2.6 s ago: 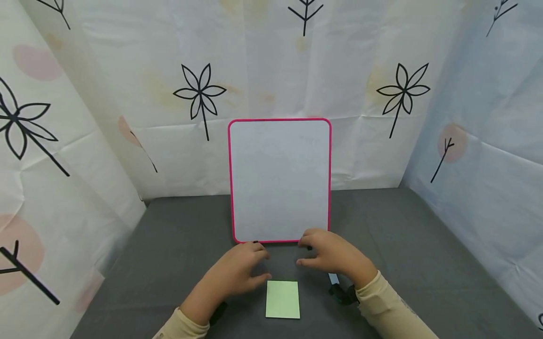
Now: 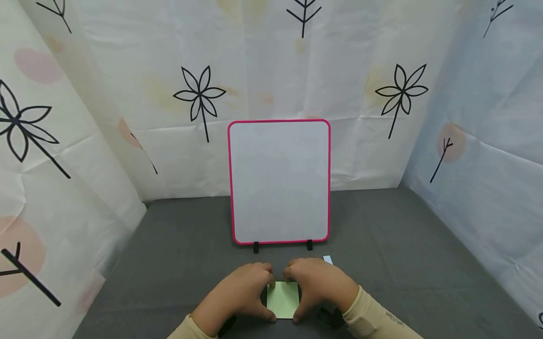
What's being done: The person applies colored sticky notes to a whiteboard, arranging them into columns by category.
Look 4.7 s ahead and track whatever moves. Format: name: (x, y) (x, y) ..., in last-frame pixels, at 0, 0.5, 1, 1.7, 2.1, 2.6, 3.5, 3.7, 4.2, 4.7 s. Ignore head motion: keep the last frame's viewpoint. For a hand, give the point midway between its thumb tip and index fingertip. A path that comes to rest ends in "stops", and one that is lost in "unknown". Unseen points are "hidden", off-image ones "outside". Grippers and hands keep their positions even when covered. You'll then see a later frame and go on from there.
light green sticky note pad: (283, 300) (283, 300) (282, 287) (281, 284) (281, 284) (281, 286) stops
left hand: (272, 310) (272, 310) (268, 301) (268, 297) (269, 296) (268, 293) (271, 288) (272, 287) (271, 285) (273, 277)
right hand: (291, 307) (290, 306) (288, 294) (287, 291) (287, 290) (287, 289) (288, 284) (287, 283) (287, 281) (288, 278)

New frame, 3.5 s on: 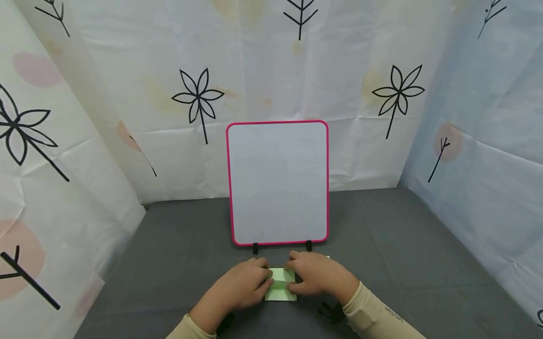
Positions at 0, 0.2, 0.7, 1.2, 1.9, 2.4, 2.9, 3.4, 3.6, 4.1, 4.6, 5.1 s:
light green sticky note: (281, 280) (281, 280) (279, 276) (279, 275) (284, 272) (284, 270) (284, 269) (284, 270) (284, 269) (285, 268) stops
left hand: (270, 289) (272, 288) (271, 285) (272, 278) (278, 290) (275, 299) stops
right hand: (288, 284) (286, 283) (287, 282) (288, 278) (291, 273) (290, 273) (290, 272) (290, 272) (289, 272) (290, 271) (292, 268) (292, 266)

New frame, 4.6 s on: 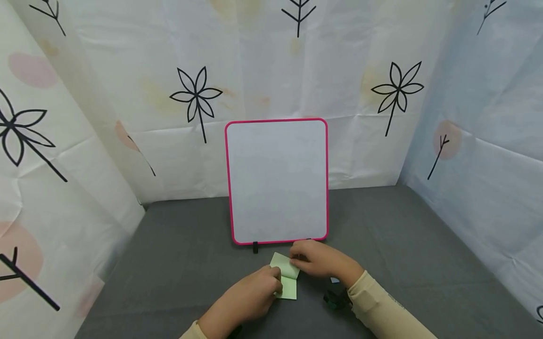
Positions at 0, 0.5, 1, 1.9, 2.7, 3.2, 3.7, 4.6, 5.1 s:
light green sticky note: (285, 265) (286, 264) (287, 263) (288, 261) (290, 259) (292, 256) (297, 241) (292, 207) (279, 188)
right hand: (292, 267) (292, 265) (293, 262) (296, 260) (299, 258) (302, 254) (306, 243) (304, 215) (292, 193)

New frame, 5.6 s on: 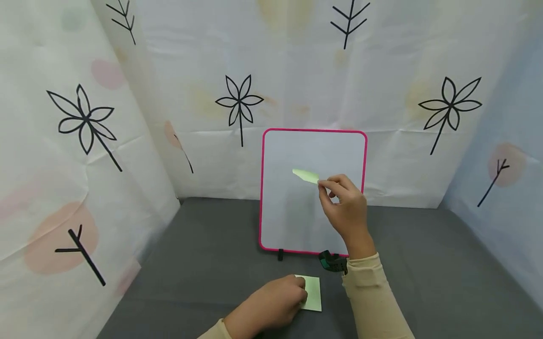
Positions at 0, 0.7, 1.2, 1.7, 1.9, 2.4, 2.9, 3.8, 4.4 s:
light green sticky note: (307, 176) (309, 176) (310, 175) (296, 178) (295, 179) (294, 182) (293, 183) stops
left hand: (296, 308) (308, 253) (295, 192) (281, 182) (286, 185) (285, 187) (285, 190) (287, 199) (288, 198)
right hand: (321, 186) (315, 185) (315, 184) (301, 187) (299, 188) (296, 191) (295, 193) (305, 192) (300, 188)

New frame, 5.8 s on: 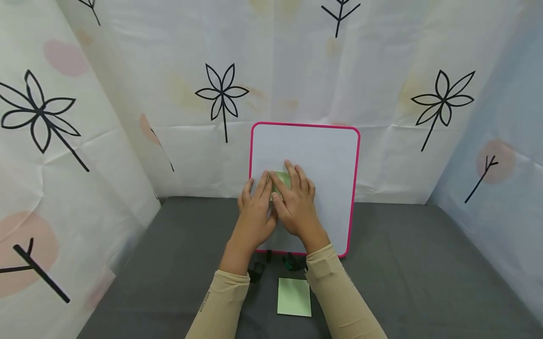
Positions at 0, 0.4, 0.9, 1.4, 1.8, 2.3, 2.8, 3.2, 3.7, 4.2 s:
right hand: (271, 182) (274, 182) (282, 182) (291, 181) (293, 181) (283, 184) unknown

